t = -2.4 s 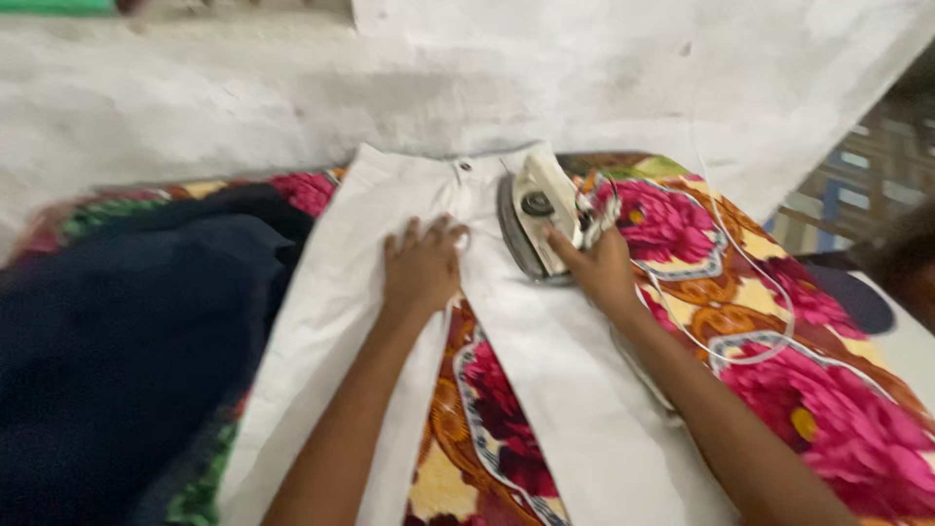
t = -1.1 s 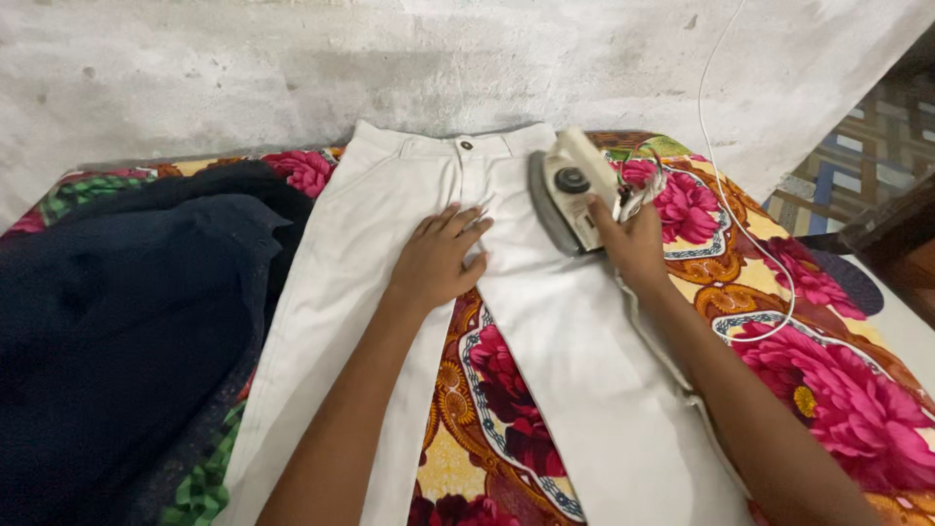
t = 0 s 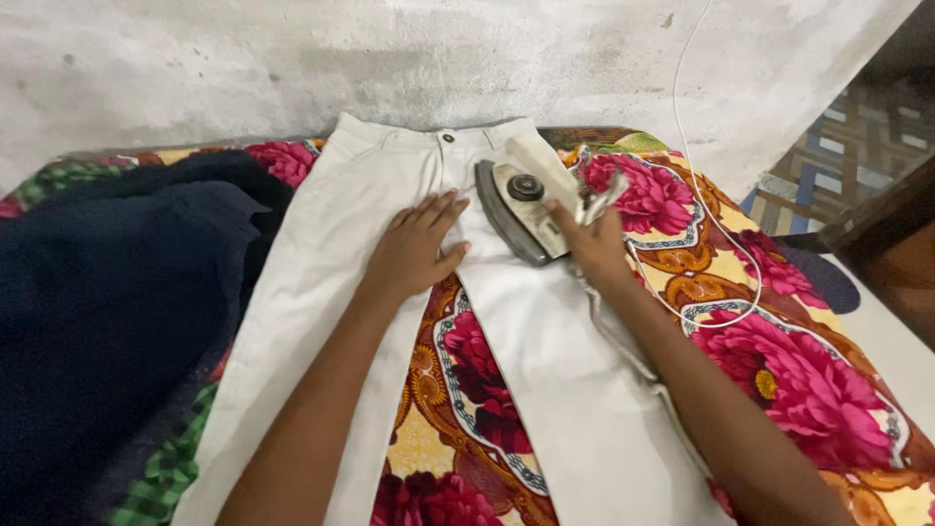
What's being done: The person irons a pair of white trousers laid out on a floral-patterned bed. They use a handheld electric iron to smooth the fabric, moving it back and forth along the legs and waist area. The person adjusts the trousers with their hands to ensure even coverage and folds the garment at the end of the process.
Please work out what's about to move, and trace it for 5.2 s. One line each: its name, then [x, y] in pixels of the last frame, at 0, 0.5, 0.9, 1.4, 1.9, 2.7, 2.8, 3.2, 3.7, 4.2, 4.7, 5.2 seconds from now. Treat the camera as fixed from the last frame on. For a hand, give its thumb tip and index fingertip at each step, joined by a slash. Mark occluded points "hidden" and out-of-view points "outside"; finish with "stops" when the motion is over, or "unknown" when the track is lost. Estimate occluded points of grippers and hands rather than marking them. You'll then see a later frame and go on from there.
cream electric iron: [529, 200] [570, 189] [569, 183] [538, 195] [567, 195] [580, 190] [554, 209] [591, 193] [638, 306] [604, 294] [592, 302] [651, 440]
left hand: [466, 248]/[462, 202] [463, 244]/[462, 203] [463, 246]/[462, 205] [475, 260]/[479, 224] [476, 270]/[477, 232] [479, 267]/[471, 225] [481, 267]/[474, 228] [478, 261]/[470, 224] [497, 293]/[488, 246] outside [515, 256]/[517, 246] [531, 289]/[520, 259]
right hand: [557, 209]/[559, 215] [586, 194]/[588, 187] [586, 196]/[589, 194] [559, 204]/[561, 202] [579, 198]/[582, 186] [602, 201]/[615, 190] [582, 211]/[591, 201] [606, 199]/[609, 189] [689, 339]/[692, 311] [672, 302]/[662, 255] [654, 286]/[641, 258] [732, 421]/[692, 370]

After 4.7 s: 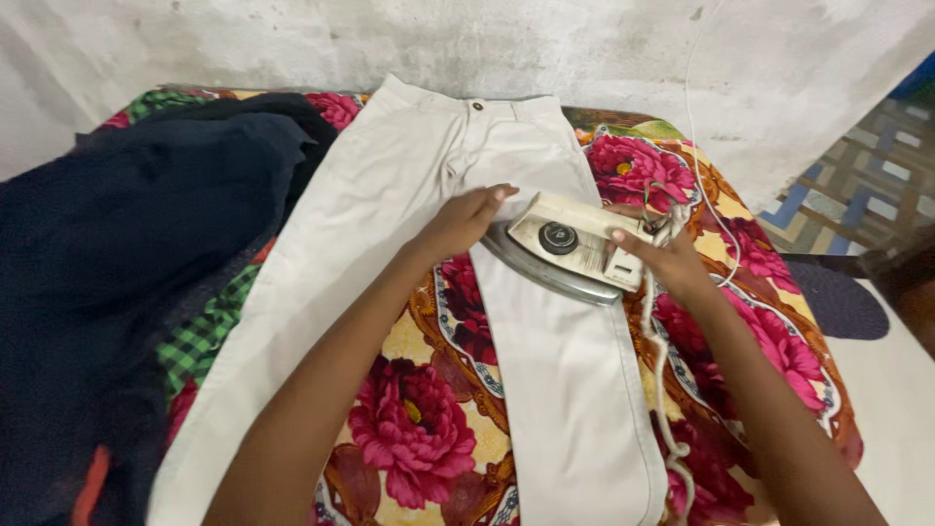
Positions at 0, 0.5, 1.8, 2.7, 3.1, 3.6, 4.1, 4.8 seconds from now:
cream electric iron: [565, 248] [594, 365] [623, 455] [618, 469] [626, 486] outside [261, 445] [216, 489]
left hand: [505, 199]/[512, 196] [518, 234]/[516, 212] [527, 346]/[528, 307] [530, 346]/[529, 314] [530, 343]/[529, 313] [334, 504]/[356, 431] outside/[188, 463] [184, 520]/[184, 463]
right hand: [617, 237]/[613, 216] [660, 353]/[640, 316] [662, 465]/[694, 439] [647, 502]/[687, 463] [655, 520]/[697, 485] outside [245, 486]/[303, 403] outside/[256, 459]

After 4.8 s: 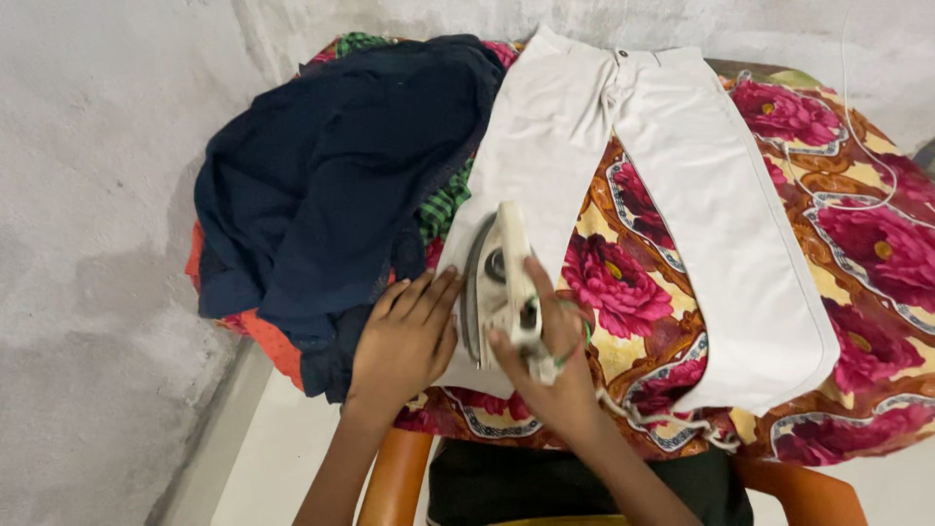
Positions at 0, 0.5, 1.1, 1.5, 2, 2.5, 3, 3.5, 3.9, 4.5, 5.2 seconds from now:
cream electric iron: [500, 283] [493, 304] [521, 277] [551, 268] [561, 231] [678, 321] outside [644, 87] [590, 119] [573, 146] [583, 166]
left hand: [450, 322]/[454, 279] [440, 320]/[442, 280] [440, 316]/[444, 281] [460, 305]/[453, 290] [502, 249]/[485, 214] [495, 256]/[489, 219] [519, 248]/[502, 219] [546, 192]/[537, 158] [549, 196]/[532, 159] [479, 176]/[469, 180] [487, 226]/[485, 171]
right hand: [495, 331]/[534, 262] [509, 356]/[530, 284] [537, 311]/[559, 252] [537, 296]/[568, 245] [557, 256]/[586, 209] [752, 340]/[762, 281] outside [684, 79]/[699, 42] [596, 133]/[611, 92] [610, 150]/[607, 113] [612, 182]/[620, 144]

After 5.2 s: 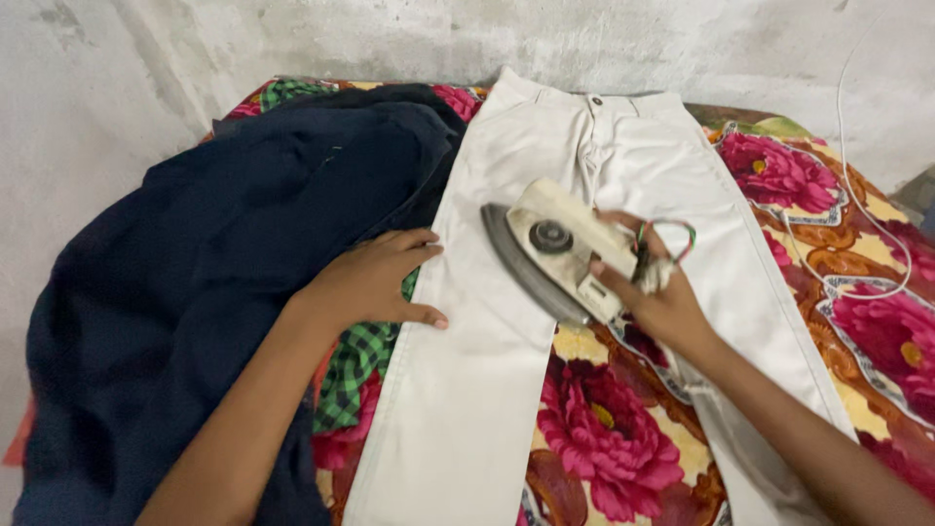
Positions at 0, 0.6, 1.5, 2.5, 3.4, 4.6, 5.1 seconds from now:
cream electric iron: [557, 251] [551, 323] [571, 494] [557, 153] [551, 184] [546, 146] [544, 148]
left hand: [440, 327]/[436, 249] [419, 340]/[436, 256] [418, 316]/[431, 262] [501, 194]/[485, 150] [498, 194]/[492, 163] [499, 197]/[489, 168] [488, 194]/[486, 164]
right hand: [593, 275]/[601, 226] [596, 359]/[600, 298] outside/[640, 480] [578, 150]/[585, 129] [572, 185]/[576, 165] [547, 170]/[570, 124] [550, 175]/[569, 126]

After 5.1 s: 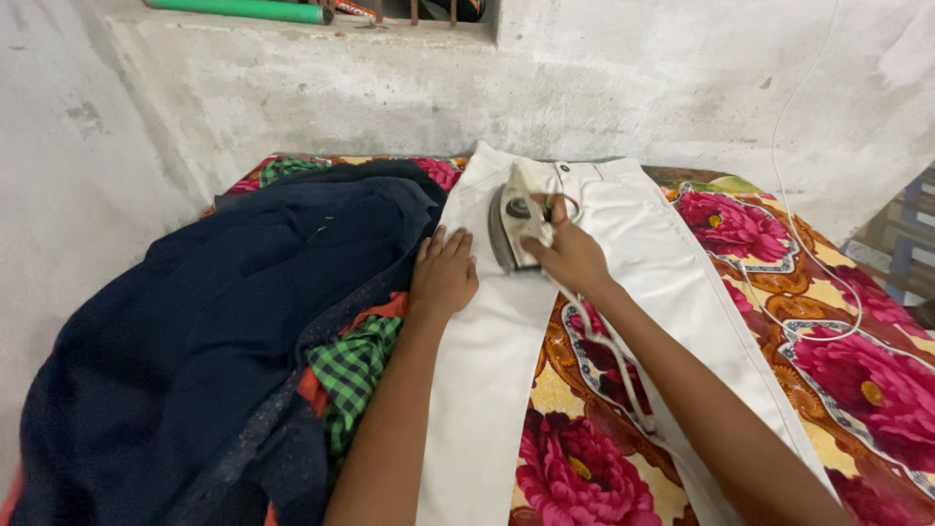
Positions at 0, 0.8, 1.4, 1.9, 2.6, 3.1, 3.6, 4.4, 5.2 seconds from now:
cream electric iron: [519, 219] [515, 300] [512, 298] [498, 403] [446, 512] outside outside [783, 420] [767, 383]
left hand: [471, 262]/[468, 234] [435, 262]/[454, 244] [434, 335]/[435, 298] [397, 356]/[410, 318] [407, 359]/[416, 321] [408, 379]/[411, 330] [498, 453]/[511, 397] outside [654, 431]/[650, 371]
right hand: [525, 243]/[540, 199] [547, 334]/[548, 278] [533, 317]/[542, 271] [528, 439]/[545, 376] outside outside outside [848, 458]/[862, 419] [822, 406]/[836, 374]

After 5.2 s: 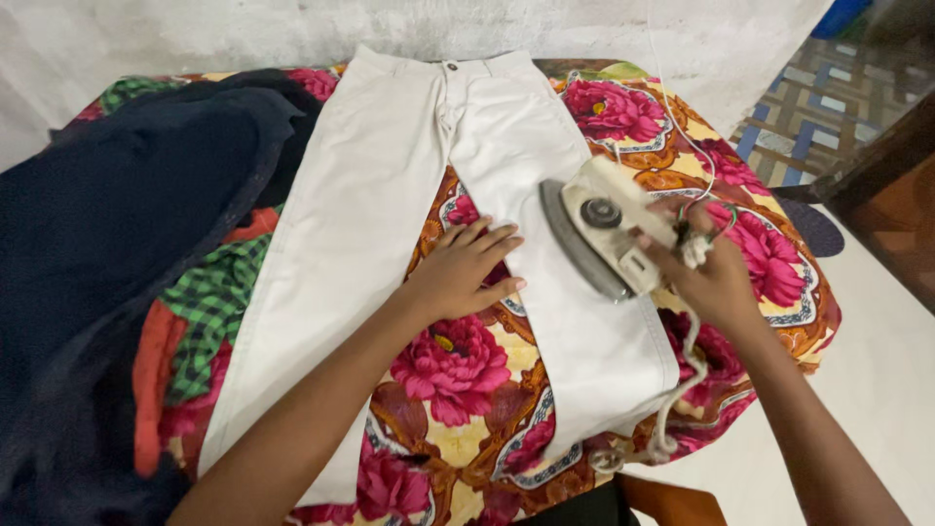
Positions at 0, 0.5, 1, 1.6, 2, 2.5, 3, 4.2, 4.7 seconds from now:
cream electric iron: [605, 228] [587, 224] [578, 197] [613, 276] [623, 192] [565, 148] [552, 139] [582, 195] [621, 261]
left hand: [519, 285]/[517, 238] [520, 282]/[517, 236] [520, 279]/[520, 236] [529, 306]/[531, 274] [534, 296]/[536, 286] [537, 278]/[535, 279] [514, 267]/[512, 271] [511, 145]/[503, 124] [528, 201]/[515, 164]
right hand: [643, 238]/[655, 210] [601, 236]/[619, 200] [591, 201]/[600, 171] [660, 301]/[656, 261] [684, 197]/[681, 171] [614, 138]/[604, 113] [599, 121]/[607, 74] [555, 195]/[603, 167] [596, 259]/[637, 217]

